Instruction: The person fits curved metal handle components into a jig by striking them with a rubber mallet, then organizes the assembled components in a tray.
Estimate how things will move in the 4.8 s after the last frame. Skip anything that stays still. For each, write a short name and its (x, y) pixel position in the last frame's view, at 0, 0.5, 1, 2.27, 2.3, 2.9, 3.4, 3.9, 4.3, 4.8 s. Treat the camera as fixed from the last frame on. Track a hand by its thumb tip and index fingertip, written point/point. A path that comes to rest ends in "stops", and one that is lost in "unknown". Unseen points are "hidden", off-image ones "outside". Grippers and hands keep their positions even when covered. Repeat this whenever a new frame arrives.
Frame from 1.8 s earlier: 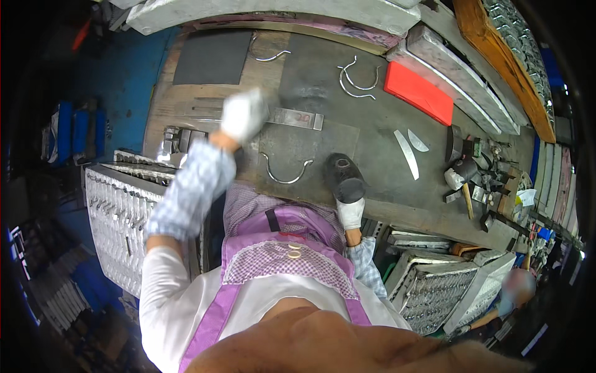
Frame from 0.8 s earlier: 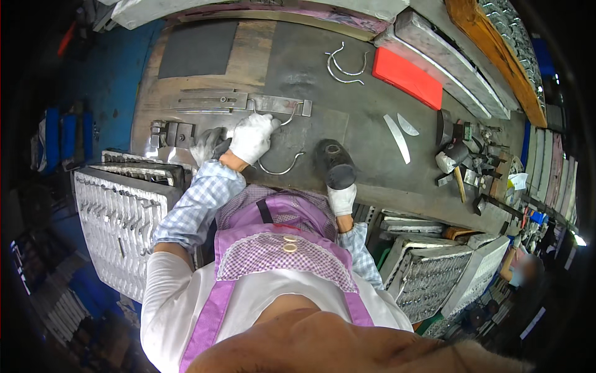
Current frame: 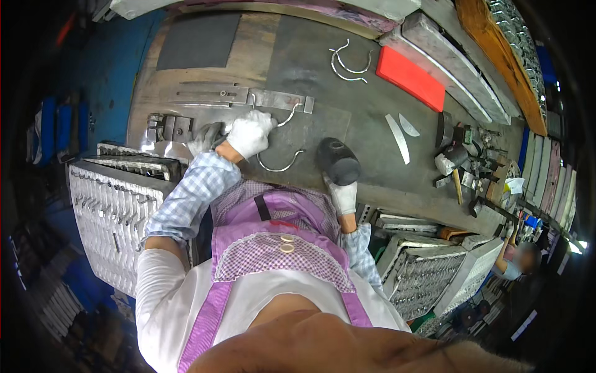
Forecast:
black rubber mallet: (338, 162) (352, 132) (354, 141) (354, 141) (354, 141) (354, 141) (354, 141) (354, 135) (342, 157) (341, 159)
curved metal handle: (277, 171) (269, 168) (167, 255) (134, 250) (133, 248) (142, 245) hidden hidden hidden hidden
curved metal handle: (276, 126) (286, 169) (158, 247) (129, 259) (128, 257) (129, 254) hidden hidden hidden hidden
curved metal handle: (335, 71) (335, 71) (335, 71) (335, 71) (335, 71) (335, 71) (335, 71) (323, 77) (281, 120) (277, 122)
left hand: (264, 130)/(271, 126) (284, 174)/(280, 166) (157, 246)/(151, 239) (121, 258)/(123, 250) (121, 258)/(124, 250) (118, 259)/(118, 260) (243, 150)/(245, 137) (320, 74)/(317, 70) (280, 124)/(287, 112) (265, 123)/(270, 119)
right hand: (327, 174)/(333, 168) (363, 150)/(371, 139) (326, 143)/(326, 131) (302, 160)/(296, 154) (302, 160)/(297, 154) (302, 157)/(298, 151) (296, 167)/(295, 161) (356, 161)/(376, 146) (328, 174)/(334, 180) (328, 176)/(334, 176)

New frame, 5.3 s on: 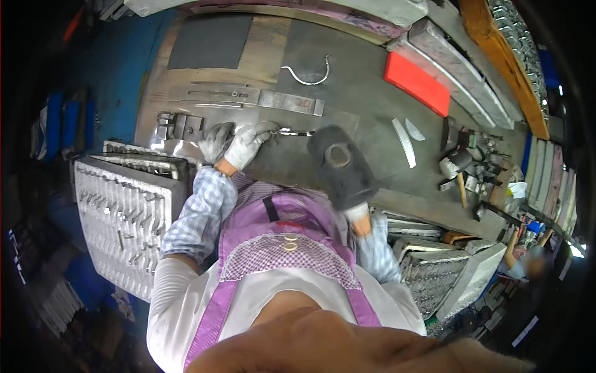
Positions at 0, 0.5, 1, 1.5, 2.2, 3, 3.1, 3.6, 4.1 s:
black rubber mallet: (342, 168) (346, 167) (345, 167) (346, 165) (338, 161) (373, 136) (364, 136) (348, 153) (344, 155)
curved metal handle: (282, 132) (285, 148) (277, 175) stops
curved metal handle: (311, 84) (311, 84) (300, 73) (277, 127) (277, 131) (287, 131) (287, 127) (285, 123) (284, 174)
left hand: (269, 135)/(273, 128) (275, 152)/(279, 146) (301, 76)/(301, 69) (274, 131)/(279, 128) (266, 134)/(271, 128) (286, 130)/(286, 125) (287, 131)/(285, 124) (287, 119)/(281, 110) (277, 177)/(279, 171)
right hand: (328, 180)/(336, 159) (328, 182)/(346, 170) (327, 182)/(344, 170) (331, 178)/(348, 168) (319, 181)/(327, 162) (356, 157)/(363, 146) (342, 156)/(349, 145) (335, 170)/(340, 165) (336, 172)/(340, 169)

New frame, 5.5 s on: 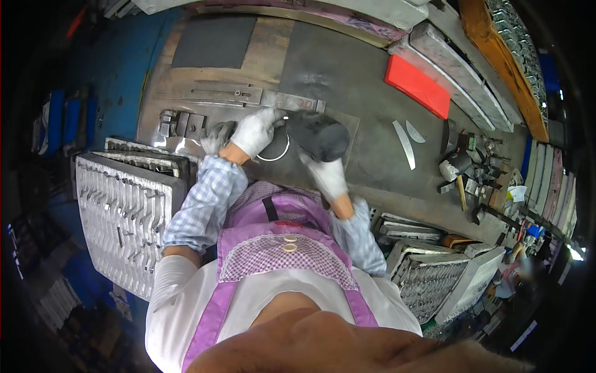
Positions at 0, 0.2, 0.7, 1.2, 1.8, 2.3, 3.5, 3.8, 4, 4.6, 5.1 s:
black rubber mallet: (319, 136) (340, 155) (340, 159) (351, 126) (360, 136) stops
white foam slotted tray: (122, 219) (122, 219) (122, 219) (122, 219) (122, 219) (122, 219) (131, 249) (129, 252) (129, 249) (179, 340) (215, 347)
curved metal handle: (276, 159) (276, 159) (276, 159) (269, 159) (286, 141) (300, 137) (157, 239) hidden hidden hidden hidden
curved metal handle: (281, 118) (291, 114) (283, 130) (290, 148) (113, 239) (122, 248) hidden hidden hidden hidden hidden
left hand: (278, 123)/(283, 116) (284, 123)/(294, 113) (273, 133)/(279, 129) (283, 154)/(280, 148) (115, 243)/(114, 237) (114, 251)/(114, 247) (156, 294)/(156, 294) (152, 281)/(154, 283) (152, 276)/(153, 273) (242, 337)/(241, 329) (269, 339)/(264, 331)
right hand: (301, 157)/(307, 146) (323, 172)/(326, 165) (328, 176)/(333, 172) (357, 155)/(363, 142) (295, 122)/(293, 106) (302, 115)/(305, 96) (159, 244)/(152, 248) (164, 185)/(155, 156) (167, 169)/(168, 154) (173, 266)/(158, 254) (198, 306)/(190, 302)

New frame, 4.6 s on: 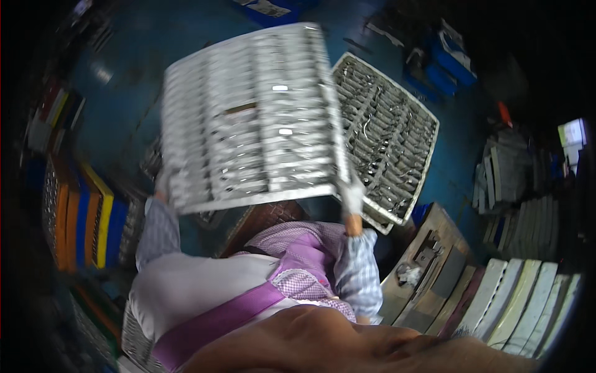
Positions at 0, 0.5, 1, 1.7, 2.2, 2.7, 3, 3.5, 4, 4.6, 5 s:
black rubber mallet: (371, 350) (371, 350) (371, 350) (371, 350) (371, 350) (371, 350) (371, 350) (371, 350) (371, 350) (368, 348) (352, 336)
white foam slotted tray: (251, 119) (190, 143) (198, 146) (281, 170) (281, 170) (281, 170) (281, 170) hidden hidden hidden hidden
curved metal handle: hidden hidden hidden hidden hidden (390, 199) (390, 190) (447, 264) (419, 321) (413, 313) (393, 318)
curved metal handle: hidden hidden hidden hidden hidden hidden hidden (460, 287) (432, 341) (438, 339) (438, 339)
curved metal handle: hidden hidden hidden hidden hidden hidden hidden (450, 270) (424, 327) stops
left hand: (173, 170)/(181, 171) (154, 201)/(164, 196) (166, 221)/(172, 218) (256, 163)/(257, 153) (380, 189)/(385, 186) (389, 201)/(391, 189) (393, 190)/(391, 185) (442, 263)/(443, 259) (412, 330)/(416, 325) (408, 310)/(410, 312) (391, 306)/(394, 314)
right hand: (335, 178)/(349, 164) (245, 144)/(250, 133) (250, 176)/(241, 167) (329, 215)/(329, 208) (356, 274)/(358, 266) (361, 283)/(366, 277) (352, 279)/(356, 273) (370, 328)/(376, 327) (369, 327)/(377, 327) (356, 348)/(360, 357) (348, 329)/(344, 329)

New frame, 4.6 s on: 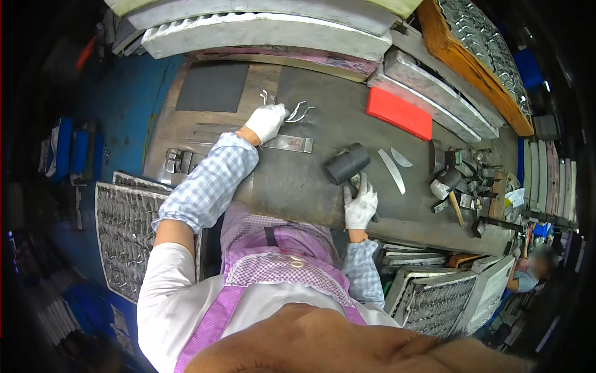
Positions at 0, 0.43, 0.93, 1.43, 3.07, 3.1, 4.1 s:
black rubber mallet: (347, 164) (334, 190) (333, 192) (359, 188) (337, 182) (339, 179) (337, 195)
curved metal handle: (278, 119) (281, 171) (275, 156) (275, 158) (280, 197) stops
curved metal handle: (290, 121) (290, 121) (290, 121) (290, 121) (279, 160) (276, 161) (286, 193)
left hand: (282, 121)/(284, 114) (271, 170)/(282, 160) (269, 160)/(274, 155) (266, 168)/(270, 164) (267, 166)/(272, 159) (266, 169)/(272, 162) (281, 126)/(275, 119)
right hand: (349, 186)/(363, 174) (323, 205)/(326, 205) (320, 209)/(329, 204) (327, 203)/(326, 189) (322, 203)/(330, 192) (322, 200)/(330, 187) (323, 210)/(333, 200)

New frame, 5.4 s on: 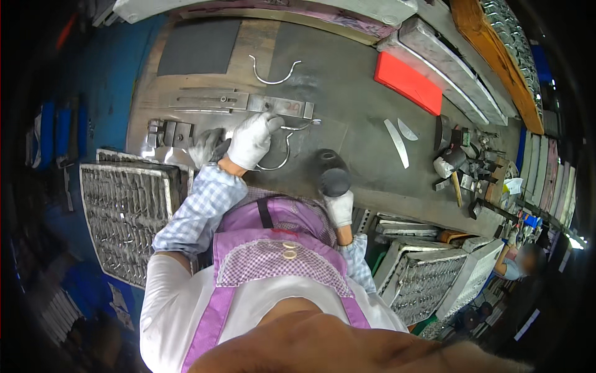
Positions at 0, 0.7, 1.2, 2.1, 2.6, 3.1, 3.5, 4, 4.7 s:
black rubber mallet: (331, 173) (323, 142) (340, 161) (338, 165) (349, 155) (342, 163) (354, 138) stops
curved metal handle: (277, 168) (277, 168) (277, 168) (277, 168) (277, 168) (277, 168) (277, 168) (269, 165) (134, 221)
curved metal handle: (286, 128) (272, 128) (276, 127) (285, 168) (285, 168) (285, 168) (285, 168) (280, 157) (277, 156)
curved metal handle: (273, 83) (273, 83) (273, 83) (276, 117) (274, 125) (276, 128) (282, 150) (274, 155) (138, 210)
left hand: (271, 125)/(281, 119) (262, 131)/(268, 126) (265, 130)/(272, 127) (268, 118)/(267, 111) (263, 131)/(268, 126) (259, 130)/(267, 125) (284, 157)/(281, 148) (276, 153)/(268, 150) (141, 201)/(137, 200)
right hand: (320, 189)/(325, 185) (314, 169)/(319, 147) (325, 178)/(334, 171) (329, 178)/(331, 177) (329, 179)/(338, 161) (330, 179)/(335, 178) (361, 157)/(368, 150) (327, 171)/(325, 162) (300, 157)/(297, 152)

